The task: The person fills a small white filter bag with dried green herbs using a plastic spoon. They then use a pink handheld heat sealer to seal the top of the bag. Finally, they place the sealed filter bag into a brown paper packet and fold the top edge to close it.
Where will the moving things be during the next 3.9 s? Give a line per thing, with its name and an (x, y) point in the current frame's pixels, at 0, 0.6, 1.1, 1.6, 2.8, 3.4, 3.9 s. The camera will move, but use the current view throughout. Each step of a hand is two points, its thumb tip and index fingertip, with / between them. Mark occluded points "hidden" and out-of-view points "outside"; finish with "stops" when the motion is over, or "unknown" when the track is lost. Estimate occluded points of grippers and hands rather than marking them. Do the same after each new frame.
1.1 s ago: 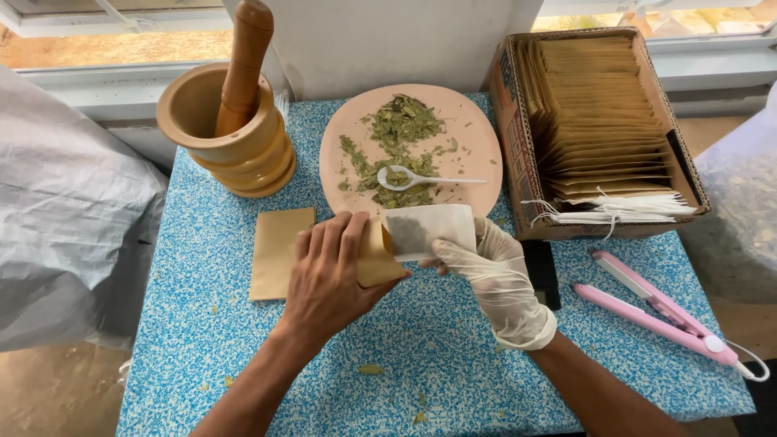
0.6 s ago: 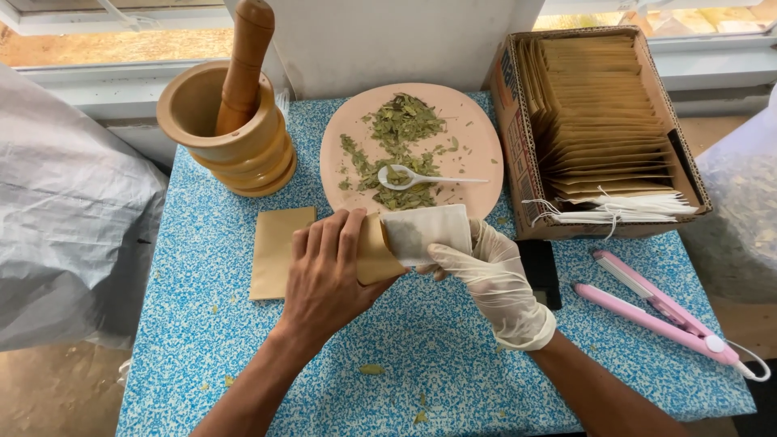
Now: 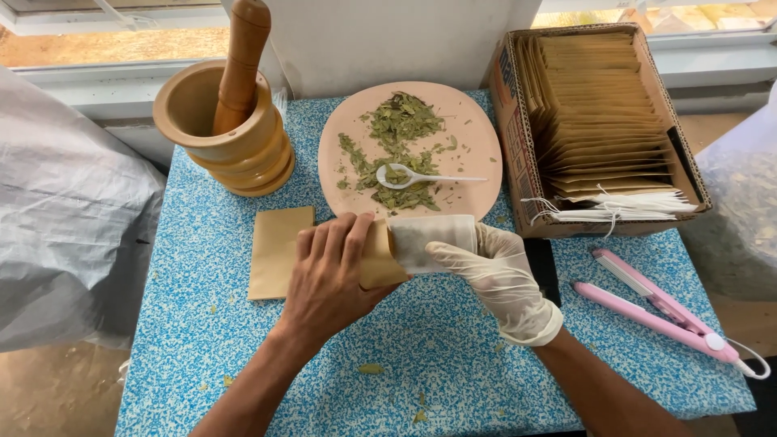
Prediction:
white filter bag of herbs: (430, 240) (433, 249) (433, 249) (432, 250) (421, 259) (424, 262) hidden
brown paper packet: (374, 256) (377, 259) (378, 260) (379, 260) (382, 268) (387, 285) (389, 290)
left hand: (409, 270)/(370, 214) (409, 275)/(378, 217) (408, 276)/(378, 217) (409, 275)/(381, 215) (410, 287)/(391, 223) (417, 316)/(399, 242) (417, 324)/(404, 247)
right hand: (424, 240)/(426, 239) (396, 263)/(403, 243) (398, 263)/(403, 241) (397, 263)/(401, 241) (428, 245)/(440, 210) (427, 348)/(417, 284) (435, 357)/(409, 284)

